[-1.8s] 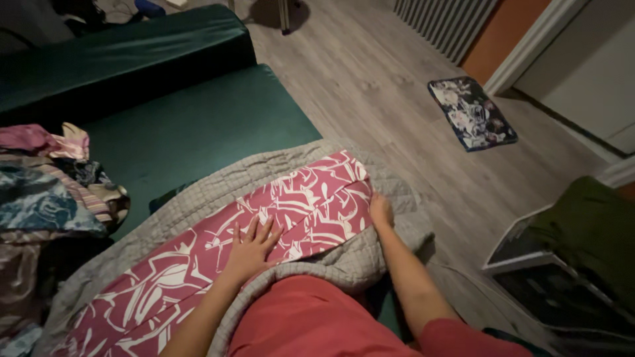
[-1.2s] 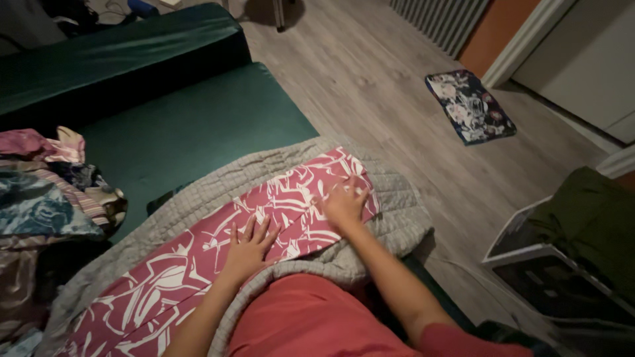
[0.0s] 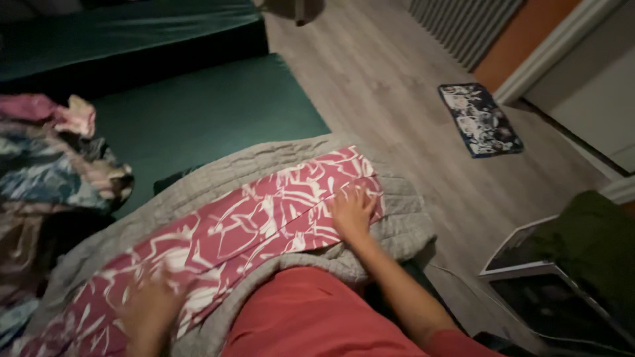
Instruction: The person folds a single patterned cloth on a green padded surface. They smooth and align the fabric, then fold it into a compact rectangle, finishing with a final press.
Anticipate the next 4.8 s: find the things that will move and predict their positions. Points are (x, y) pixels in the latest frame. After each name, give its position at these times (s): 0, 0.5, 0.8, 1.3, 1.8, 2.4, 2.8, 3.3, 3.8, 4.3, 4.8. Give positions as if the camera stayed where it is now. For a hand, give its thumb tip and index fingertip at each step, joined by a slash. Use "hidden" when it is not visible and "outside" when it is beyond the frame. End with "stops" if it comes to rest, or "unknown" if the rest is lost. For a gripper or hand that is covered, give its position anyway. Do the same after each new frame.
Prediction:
pink and white patterned dress: (228, 233) (207, 264) (211, 257) (215, 254) (196, 262) (239, 240) (240, 241) (245, 241) (246, 238) (247, 242) (242, 242)
thin beige fabric strap: hidden hidden hidden hidden hidden (55, 293) (8, 306) (48, 297) stops
left hand: (195, 281)/(165, 258) outside outside outside (38, 354)/(39, 313) (90, 305)/(68, 295) outside (112, 310)/(93, 296) (111, 308)/(91, 294) (143, 263)/(135, 247) (158, 260)/(149, 250)
right hand: (330, 203)/(338, 185) (248, 272)/(225, 256) (173, 315)/(140, 305) outside (173, 262)/(166, 270) (231, 281)/(216, 271) (247, 254)/(237, 253) (256, 241)/(252, 237) (254, 232)/(260, 239) (208, 239)/(178, 230) (238, 216)/(238, 215)

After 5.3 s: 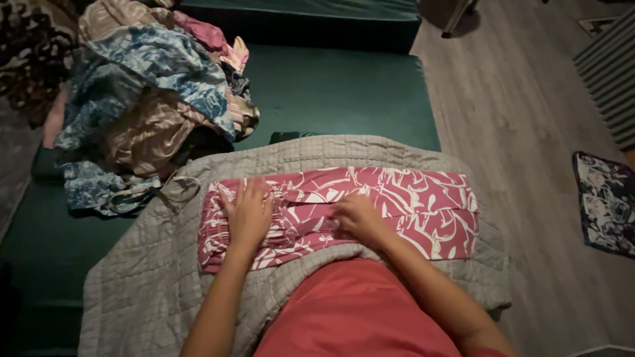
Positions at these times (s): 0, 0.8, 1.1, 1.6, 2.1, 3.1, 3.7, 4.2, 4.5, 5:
pink and white patterned dress: (337, 213) (346, 209) (339, 209) (341, 208) (334, 191) (293, 197) (292, 194) (290, 188) (295, 184) (297, 192)
left hand: (272, 197)/(262, 181) (281, 209)/(269, 190) (282, 209)/(269, 189) (227, 202)/(215, 200) (193, 176)/(184, 167) (343, 193)/(336, 168) (338, 188)/(339, 184) (360, 178)/(361, 160) (364, 179)/(364, 157) (364, 188)/(363, 163)
right hand: (337, 216)/(332, 206) (295, 229)/(290, 192) (344, 232)/(340, 196) (464, 196)/(459, 206) (489, 143)/(488, 137) (350, 182)/(356, 160) (416, 175)/(417, 171) (410, 133)/(421, 125) (414, 125)/(427, 119) (369, 171)/(380, 155)

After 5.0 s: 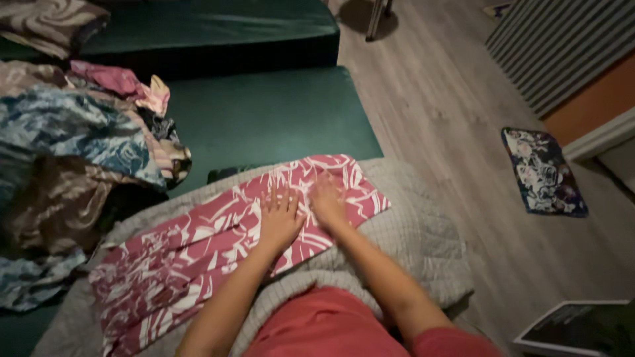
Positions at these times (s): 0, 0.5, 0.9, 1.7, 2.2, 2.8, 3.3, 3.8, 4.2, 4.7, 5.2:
left hand: (304, 216)/(298, 191) (306, 263)/(296, 227) (302, 270)/(303, 235) (297, 275)/(310, 254) (293, 276)/(307, 260) (285, 286)/(294, 264) (95, 291)/(78, 285) (143, 286)/(123, 276) (143, 285)/(124, 276) (114, 285)/(103, 281) (119, 280)/(108, 284)
right hand: (308, 195)/(316, 177) (313, 232)/(317, 209) (384, 210)/(376, 196) (351, 217)/(352, 208) (361, 204)/(374, 192) (365, 215)/(374, 198) (189, 265)/(186, 236) (251, 247)/(242, 221) (304, 214)/(304, 190) (255, 204)/(255, 183) (312, 173)/(318, 160)

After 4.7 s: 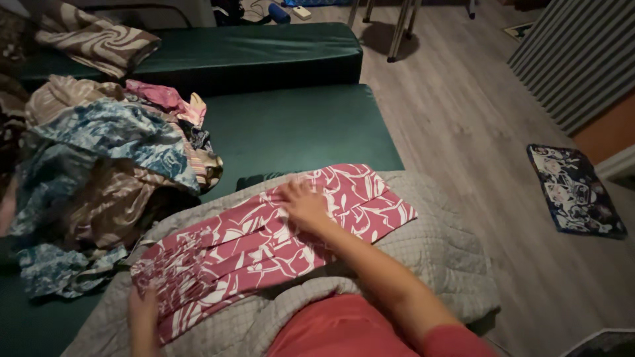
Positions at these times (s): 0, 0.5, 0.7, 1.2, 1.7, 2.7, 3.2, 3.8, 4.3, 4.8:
pink and white patterned dress: (268, 238) (267, 245) (267, 243) (272, 233) (309, 224) (312, 222) (304, 224) (307, 231) (317, 222) (329, 228)
left hand: (153, 277)/(142, 274) (156, 274)/(146, 278) (145, 272)/(137, 273) (145, 244)/(140, 223) (223, 242)/(209, 237) (297, 273)/(300, 268) (254, 242)/(238, 222) (239, 255)/(224, 235) (238, 232)/(235, 208) (277, 237)/(273, 222)
right hand: (283, 207)/(283, 188) (336, 181)/(342, 169) (353, 180)/(363, 169) (252, 229)/(244, 222) (258, 207)/(233, 220) (268, 190)/(270, 184) (257, 250)/(249, 225) (356, 182)/(362, 172) (402, 175)/(404, 172) (381, 199)/(385, 186)

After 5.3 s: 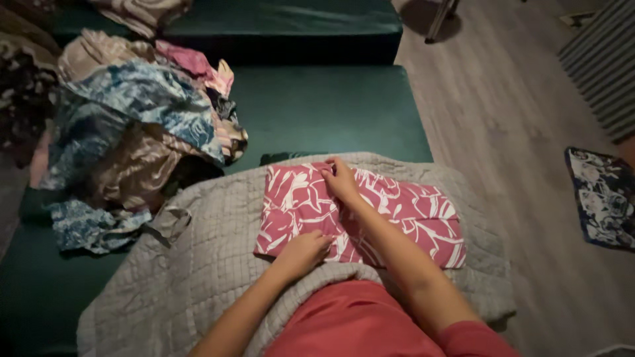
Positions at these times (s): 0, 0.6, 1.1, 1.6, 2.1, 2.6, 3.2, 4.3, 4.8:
left hand: (325, 254)/(330, 241) (306, 246)/(271, 211) (308, 249)/(274, 213) (311, 248)/(277, 212) (369, 205)/(366, 180) (375, 214)/(369, 187) (378, 218)/(373, 191) (378, 262)/(388, 234) (375, 262)/(385, 235)
right hand: (323, 168)/(329, 158) (293, 191)/(291, 171) (277, 197)/(273, 177) (328, 224)/(325, 202) (426, 184)/(428, 188) (414, 175)/(417, 169) (407, 208)/(423, 197) (469, 230)/(474, 234) (393, 224)/(396, 210)

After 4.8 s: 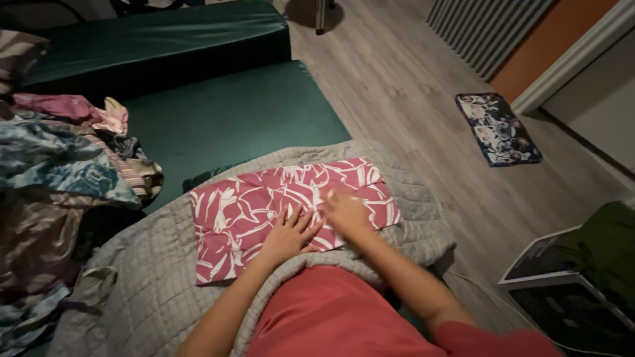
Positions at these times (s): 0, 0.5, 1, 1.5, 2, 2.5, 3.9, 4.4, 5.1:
left hand: (318, 249)/(319, 221) (264, 225)/(247, 201) (200, 234)/(200, 227) (207, 239)/(185, 220) (264, 210)/(258, 189) (310, 199)/(297, 175) (312, 206)/(301, 181) (312, 209)/(300, 185) (309, 248)/(311, 218)
right hand: (326, 209)/(324, 194) (336, 196)/(341, 174) (261, 226)/(255, 195) (253, 225)/(243, 194) (303, 172)/(301, 165) (353, 156)/(355, 155) (361, 150)/(365, 147) (362, 189)/(369, 174) (356, 218)/(359, 195)

